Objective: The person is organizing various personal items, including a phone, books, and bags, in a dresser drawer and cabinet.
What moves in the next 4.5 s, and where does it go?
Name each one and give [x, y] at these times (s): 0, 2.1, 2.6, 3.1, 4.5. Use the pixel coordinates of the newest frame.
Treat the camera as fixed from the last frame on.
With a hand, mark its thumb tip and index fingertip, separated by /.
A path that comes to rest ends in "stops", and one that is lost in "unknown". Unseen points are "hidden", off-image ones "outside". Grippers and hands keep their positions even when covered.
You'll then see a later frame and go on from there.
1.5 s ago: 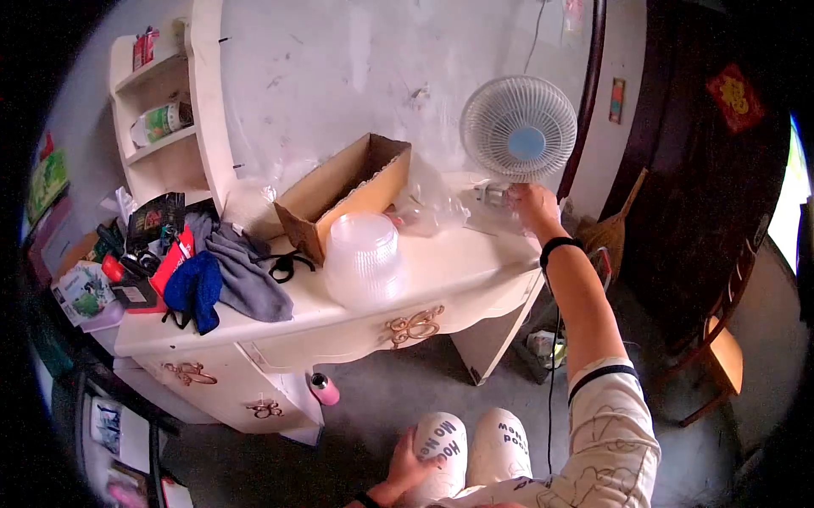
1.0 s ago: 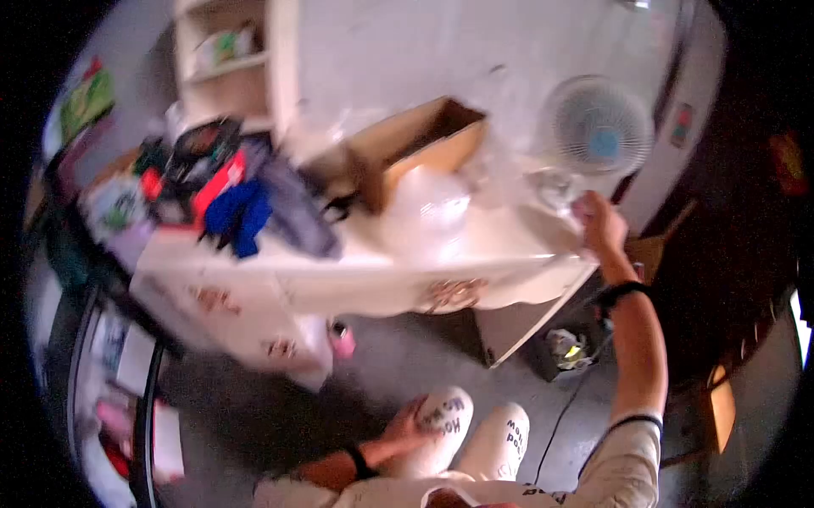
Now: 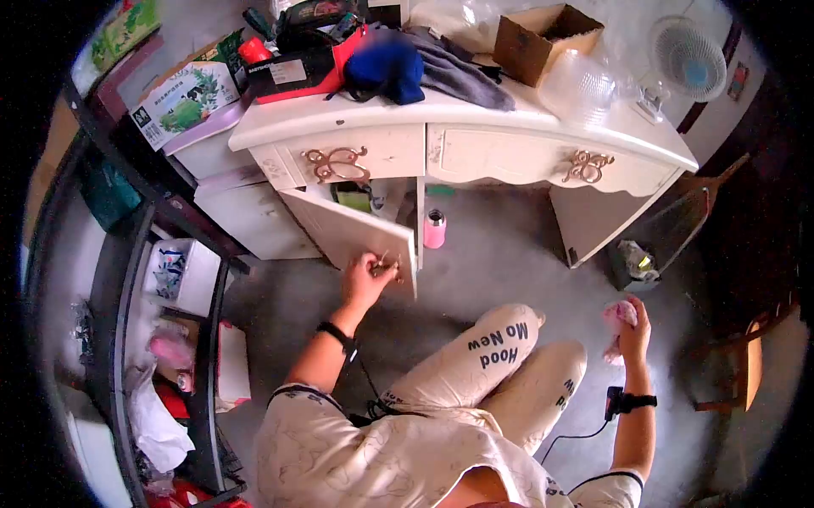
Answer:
pink cleaning rag: [619, 320] [547, 354] [518, 314] [521, 267] [504, 287]
white cabinet door: [356, 239] [298, 268] stops
white printed tote bag: hidden [387, 210] [408, 277] [461, 284] [480, 278]
left hand: [390, 271]/[374, 260] [377, 191]/[370, 184] [377, 285]/[384, 285] [414, 284]/[416, 290] [468, 229]/[474, 222]
right hand: [622, 312]/[629, 295] [547, 343]/[550, 333] [509, 316]/[514, 299] [518, 259]/[526, 253] [497, 290]/[524, 266]

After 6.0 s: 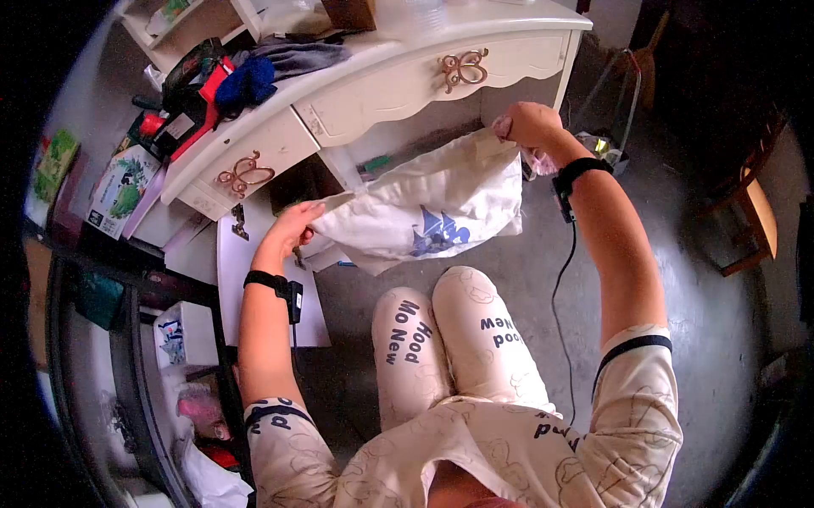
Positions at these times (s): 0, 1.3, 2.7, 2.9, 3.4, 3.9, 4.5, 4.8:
pink cleaning rag: [524, 145] [565, 357] [561, 188] [608, 146] [613, 346] [350, 278] [464, 221] [489, 220]
white printed tote bag: [426, 207] [434, 310] [422, 248] [385, 158] [455, 355] [386, 281] [230, 452] [114, 400]
left hand: [324, 203]/[324, 213] [323, 367]/[326, 361] [271, 231]/[276, 227] [193, 223]/[199, 208] [345, 375]/[342, 336] [368, 383]/[372, 360] [174, 475]/[176, 467] unknown
right hand: [506, 130]/[514, 123] [557, 355]/[552, 340] [551, 172]/[547, 171] [595, 114]/[589, 110] [581, 346]/[566, 325] [350, 259]/[290, 235] [442, 207]/[434, 186] [473, 214]/[467, 191]

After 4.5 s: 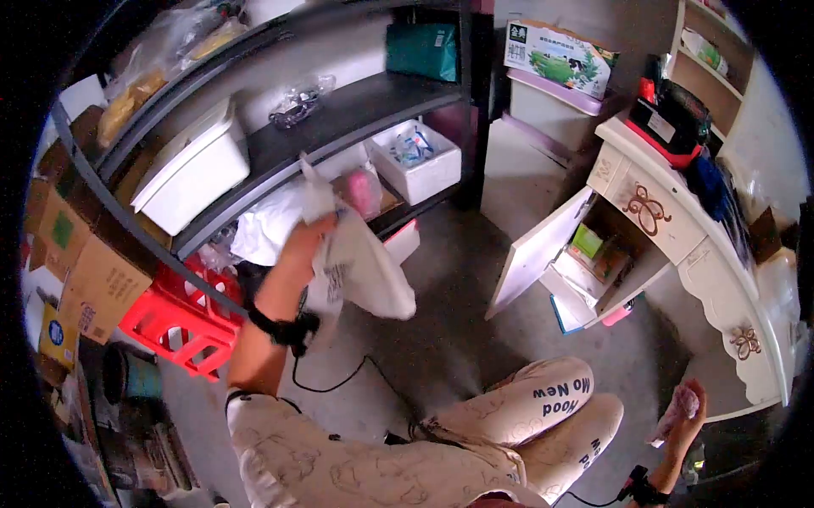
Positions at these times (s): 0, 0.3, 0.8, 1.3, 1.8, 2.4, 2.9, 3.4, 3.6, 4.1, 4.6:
pink cleaning rag: [678, 410] [677, 424] [669, 431] [631, 466] [622, 470] [626, 451] [673, 386] [682, 400] [682, 406] [676, 411] [683, 386]
white printed tote bag: [354, 254] [332, 95] [326, 99] stops
small green cardboard box of beads: [586, 240] [586, 240] [586, 240] [587, 243] [593, 246] [597, 305] [645, 338] [651, 350] [652, 353] [656, 357] [665, 352]
left hand: [332, 207]/[337, 205] [244, 77]/[269, 79] [560, 288]/[561, 263] [592, 248]/[588, 234] [584, 270]/[584, 261] [562, 319]/[569, 310] [607, 346]/[612, 339] [614, 358]/[622, 351] [616, 359]/[624, 354] stops
right hand: [684, 393]/[693, 379] [678, 412]/[690, 400] [668, 420]/[678, 411] [635, 452]/[643, 450] [627, 459]/[633, 456] [627, 441]/[634, 436] [642, 374]/[644, 356] [660, 368]/[671, 351] [660, 376]/[661, 360] [653, 384]/[660, 364] [684, 388]/[699, 359]

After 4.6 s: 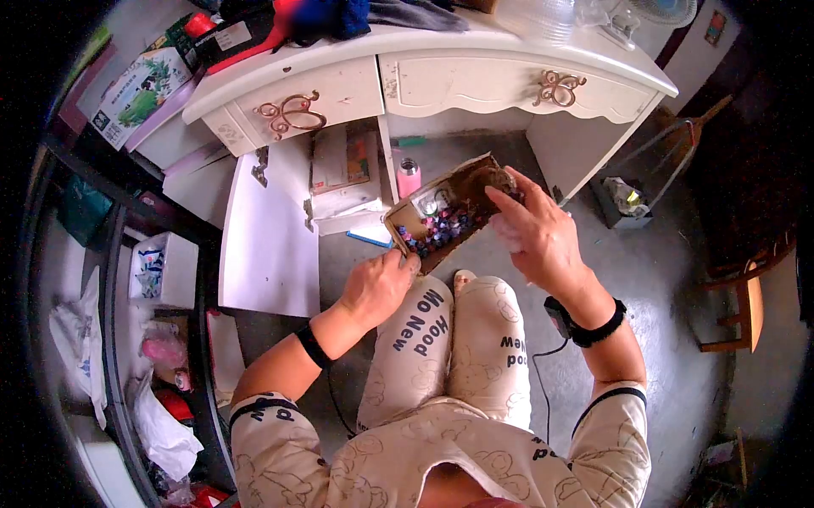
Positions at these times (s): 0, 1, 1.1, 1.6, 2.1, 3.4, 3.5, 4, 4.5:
pink cleaning rag: [507, 232] [541, 261] [543, 255] [541, 289] [535, 294] [539, 298] [541, 301] [520, 275] [461, 268]
small green cardboard box of beads: [450, 213] [462, 207] [480, 208] [527, 245] stops
stack of books with orange cover: [343, 157] [343, 157] [343, 157] [343, 157] [345, 174] [356, 162] [363, 165] [349, 178] [385, 248]
left hand: [408, 269]/[410, 259] [417, 244]/[411, 196] [402, 235]/[379, 186] [355, 214]/[356, 217] [351, 181]/[352, 180] [350, 182]/[357, 175] [353, 184]/[359, 177] [337, 233]/[346, 229] [368, 300]/[373, 299]
right hand: [515, 228]/[495, 187] [516, 214]/[520, 204] [527, 217]/[528, 216] [539, 260]/[543, 269] [538, 271]/[539, 275] [540, 275]/[548, 271] [543, 278]/[552, 272] [500, 256]/[502, 247] [443, 256]/[440, 255]

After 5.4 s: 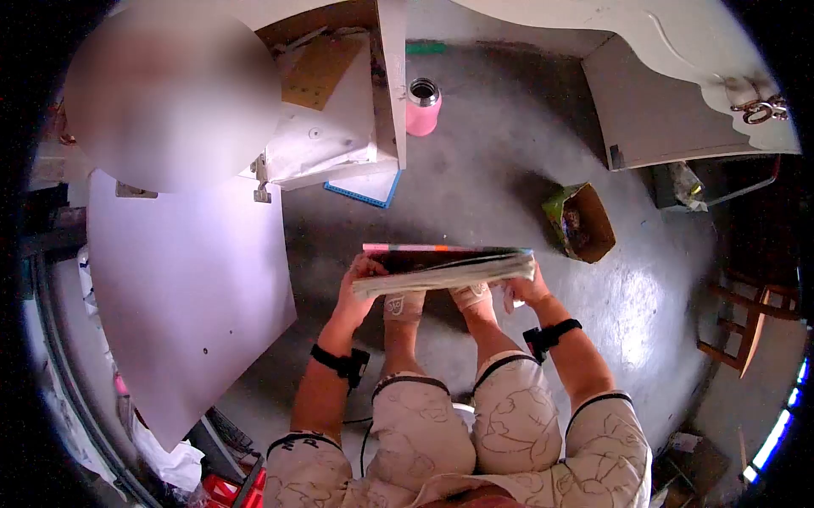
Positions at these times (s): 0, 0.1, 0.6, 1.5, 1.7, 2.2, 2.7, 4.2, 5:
pink cleaning rag: [513, 295] [511, 295] [509, 293] [507, 279] [487, 279] [483, 302] [505, 261] [526, 295] [745, 363]
stack of books with orange cover: [443, 273] [441, 270] [418, 268] [383, 250] [388, 272] [416, 311] [449, 253] [458, 266] hidden
pink and blue math textbook: [445, 250] [445, 247] [422, 244] [464, 243] [457, 237] [457, 237] [457, 237] hidden hidden
left hand: [383, 275]/[382, 274] [381, 274]/[383, 274] [366, 279]/[369, 254] [321, 274]/[335, 270] [325, 285]/[338, 283] [353, 298]/[351, 290] [408, 243]/[399, 228] [402, 242]/[404, 239] [367, 307]/[370, 315]
right hand: [501, 272]/[496, 263] [501, 271]/[497, 263] [497, 285]/[488, 271] [499, 266]/[503, 246] [485, 274]/[487, 246] [482, 305]/[471, 289] [501, 234]/[503, 240] [512, 279]/[508, 275] [778, 361]/[780, 342]

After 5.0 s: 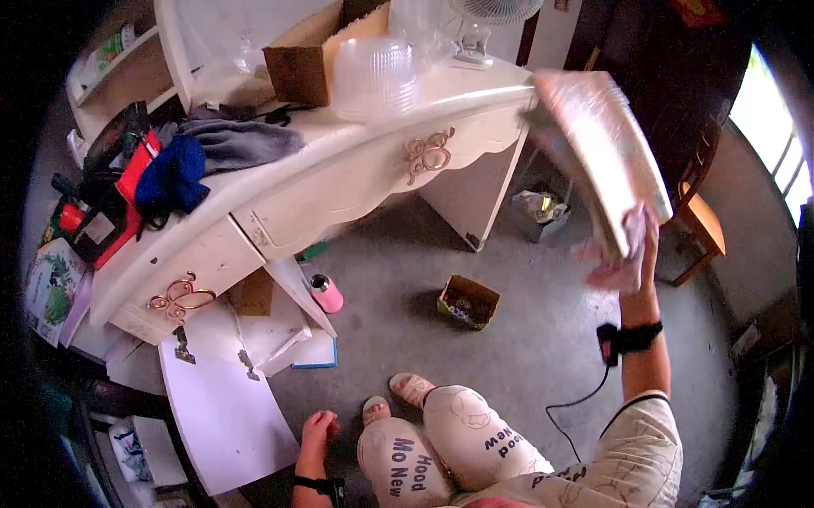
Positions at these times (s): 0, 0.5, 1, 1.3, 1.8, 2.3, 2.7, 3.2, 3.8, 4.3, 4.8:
pink cleaning rag: [614, 260] [523, 114] [459, 252] [452, 349] [465, 353] [463, 356] [438, 357] [479, 326] [564, 124] [496, 319] [480, 318]
stack of books with orange cover: [600, 159] [508, 75] hidden hidden hidden hidden [512, 81] [512, 81] [512, 81] hidden hidden
thin tan notebook: [253, 293] [253, 293] [253, 293] [253, 293] [249, 309] [244, 328] [334, 371] [434, 301] [525, 80] hidden hidden
left hand: [328, 409]/[334, 415] [327, 422]/[334, 429] [301, 362]/[306, 364] [261, 324]/[265, 323] [258, 299]/[254, 297] [252, 332]/[251, 339] [317, 402]/[320, 399] [354, 364]/[355, 359] [330, 399]/[333, 397] [336, 405]/[337, 404] [337, 408]/[339, 410]
right hand: [640, 219]/[633, 208] [541, 78]/[519, 78] [443, 219]/[446, 231] [438, 327]/[439, 332] [453, 332]/[453, 337] [449, 337]/[451, 343] [421, 355]/[418, 349] [473, 307]/[470, 302] [565, 85]/[558, 74] [476, 305]/[478, 302] [463, 304]/[465, 305]

